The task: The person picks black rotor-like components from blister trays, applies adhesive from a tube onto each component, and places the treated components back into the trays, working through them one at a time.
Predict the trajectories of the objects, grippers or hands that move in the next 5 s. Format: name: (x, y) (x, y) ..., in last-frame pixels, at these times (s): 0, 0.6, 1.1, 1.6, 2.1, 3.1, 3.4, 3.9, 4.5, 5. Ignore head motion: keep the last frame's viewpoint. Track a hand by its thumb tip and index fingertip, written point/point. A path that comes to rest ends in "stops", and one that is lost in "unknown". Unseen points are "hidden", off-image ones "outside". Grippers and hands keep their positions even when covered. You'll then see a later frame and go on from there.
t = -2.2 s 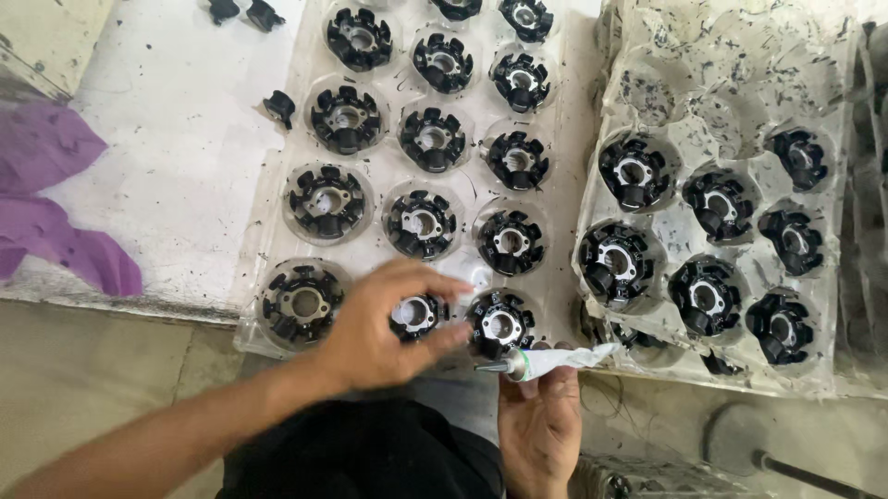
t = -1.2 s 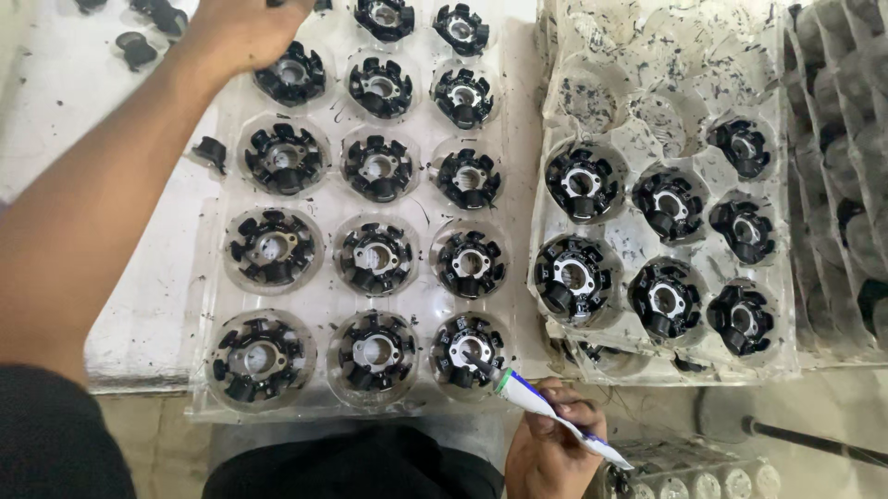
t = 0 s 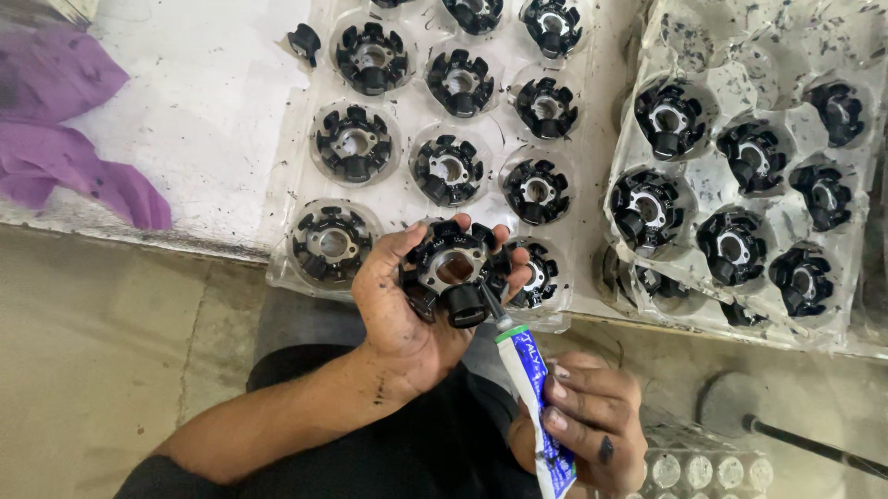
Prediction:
white and blue adhesive tube: (534, 395) (537, 393) (607, 365) (582, 397) (560, 401) (559, 397) (591, 394) (555, 361) (556, 340) (575, 323)
black rotor-like component: (452, 270) (455, 265) (454, 240) (449, 271) (449, 273) (450, 271) (454, 206) (419, 5) outside outside
left hand: (413, 226)/(464, 222) (417, 228)/(464, 222) (415, 203)/(458, 192) (481, 292)/(480, 243) (485, 300)/(487, 247) (439, 263)/(464, 236) (422, 190)/(451, 166) unknown
right hand: (515, 396)/(556, 409) (529, 389)/(565, 409) (625, 371)/(646, 373) (611, 433)/(640, 439) (582, 416)/(630, 451) (582, 409)/(620, 451) (617, 412)/(652, 444) (565, 377)/(595, 400) (573, 351)/(588, 372) (579, 327)/(597, 319)

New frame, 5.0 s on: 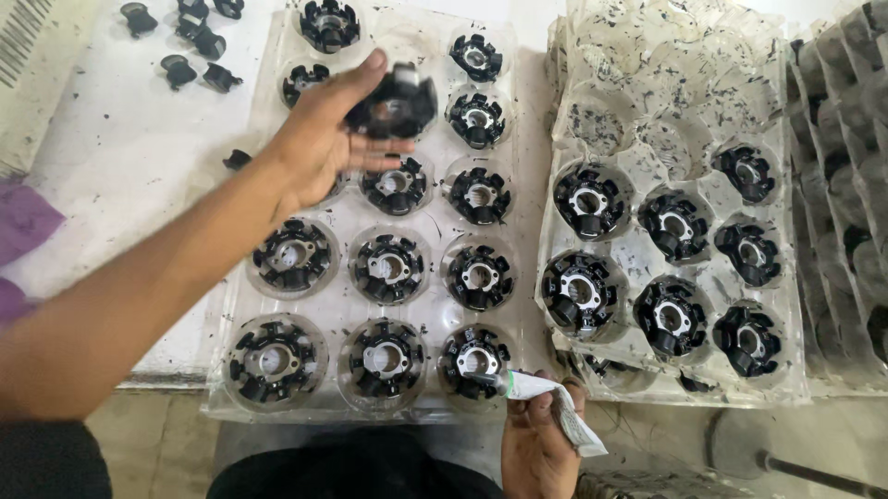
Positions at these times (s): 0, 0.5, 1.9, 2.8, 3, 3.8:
white and blue adhesive tube: (544, 392) (511, 446) outside (515, 492) (504, 496) outside
black rotor-like component: (393, 104) (332, 352) (361, 462) (391, 406) (397, 406) (402, 399)
left hand: (364, 72)/(393, 92) (348, 352)/(361, 262) (391, 408)/(435, 365) (375, 349)/(420, 334) (382, 352)/(423, 338) (383, 351)/(423, 339)
right hand: (547, 397)/(565, 385) (529, 462)/(551, 485) outside outside outside outside

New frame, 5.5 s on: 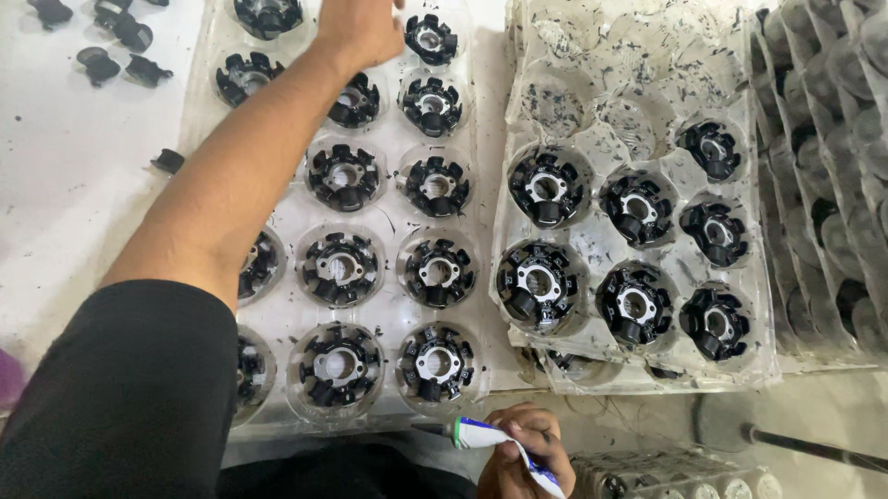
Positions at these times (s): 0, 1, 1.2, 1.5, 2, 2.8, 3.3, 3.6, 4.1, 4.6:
white and blue adhesive tube: (494, 437) (494, 410) (487, 430) (500, 475) (507, 496) (496, 498) (499, 491) (514, 480) (508, 464) (480, 476)
black rotor-like component: (430, 39) (358, 163) (297, 247) (333, 362) (358, 400) (369, 395) (370, 390) (373, 373) (377, 366) (383, 371)
left hand: (405, 34)/(405, 16) (331, 150)/(339, 125) (238, 253)/(291, 198) (318, 386)/(346, 298) (365, 447)/(387, 362) (373, 428)/(399, 356) (351, 402)/(379, 342) (331, 361)/(373, 315) (334, 341)/(379, 320) (341, 342)/(386, 325)
right hand: (504, 444)/(512, 435) (512, 422)/(511, 397) (496, 443)/(502, 424) outside outside outside outside outside (530, 484)/outside outside

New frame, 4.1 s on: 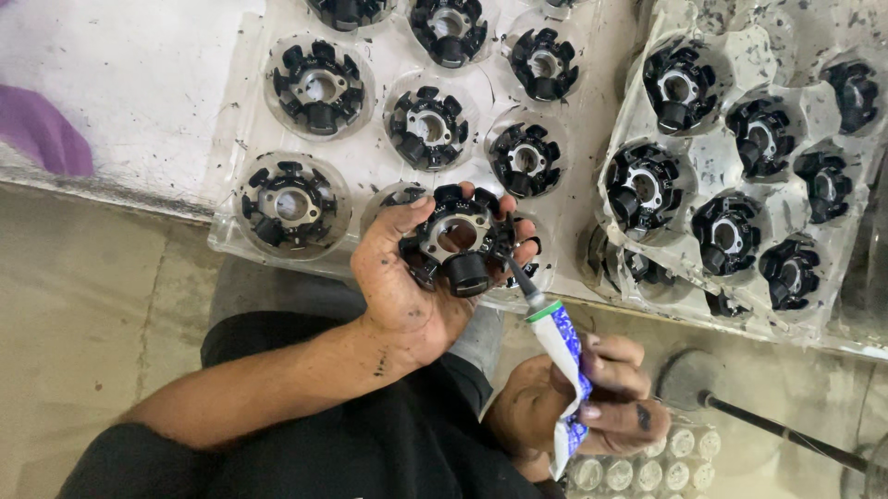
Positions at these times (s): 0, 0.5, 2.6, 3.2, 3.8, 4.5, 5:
white and blue adhesive tube: (565, 360) (533, 366) (568, 310) (879, 153) (788, 109) (623, 52) (634, 101)
black rotor-like component: (459, 238) (462, 246) outside outside outside hidden hidden
stained blister tray with seven rotors: (759, 132) (759, 132) (759, 132) (725, 86) (664, 76) (472, 61) (470, 66)
left hand: (420, 202)/(468, 194) (425, 206)/(472, 201) outside (509, 245)/(498, 218) (499, 241)/(500, 208) (316, 238)/(320, 211) (274, 87)/outside
right hand: (591, 379)/(609, 404) (531, 389)/(583, 413) (579, 316)/(615, 352) (856, 158)/(853, 147) (764, 101)/(755, 116) (604, 54)/(615, 76) (616, 89)/(632, 113)

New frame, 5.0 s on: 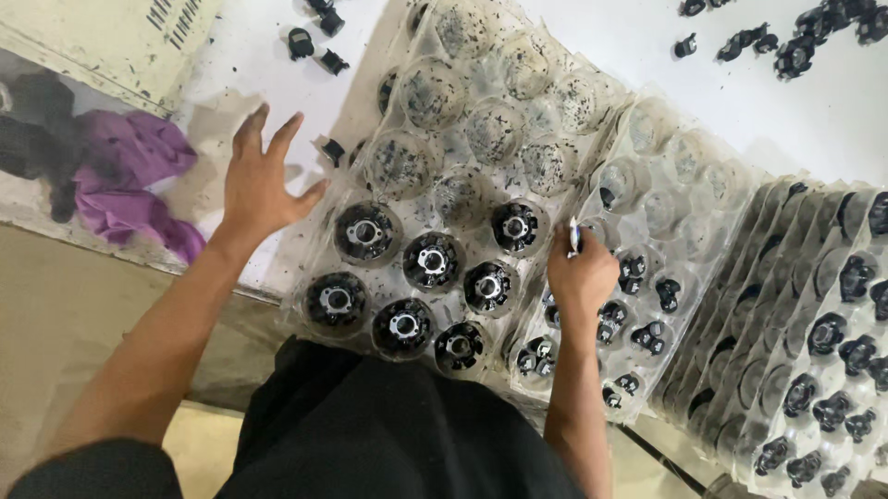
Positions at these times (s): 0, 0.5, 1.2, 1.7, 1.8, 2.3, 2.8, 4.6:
white and blue adhesive tube: (573, 236) (529, 325) (537, 342) (578, 378) (580, 378) (628, 425) (647, 424) (572, 377)
bunch of small black bobbins: (319, 35) (334, 75) (323, 60) (505, 116) (533, 125) (672, 212) (664, 215) (664, 215)
left hand: (321, 183)/(297, 116) (346, 120)/(337, 45) (318, 64)/(317, 54) (426, 78)/(418, 69) (512, 117)/(505, 108) (644, 189)/(648, 183) (611, 141)/(596, 125) unknown
right hand: (562, 226)/(572, 242) (508, 311)/(517, 311) (522, 334)/(527, 325) (561, 368)/(569, 359) (563, 369)/(571, 360) (612, 405)/(620, 399) (631, 405)/(640, 399) (552, 363)/(555, 357)

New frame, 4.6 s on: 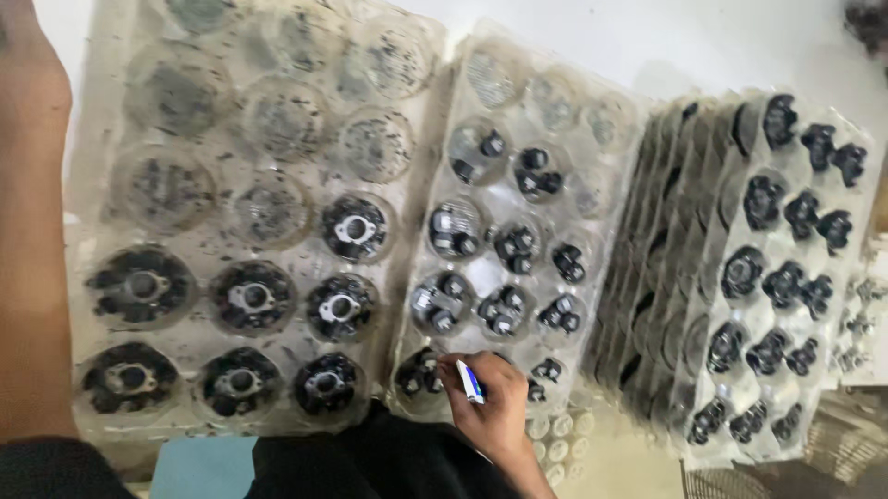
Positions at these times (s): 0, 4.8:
white and blue adhesive tube: (470, 381) (680, 414)
right hand: (447, 369)/(447, 362) (718, 417)/(661, 375)

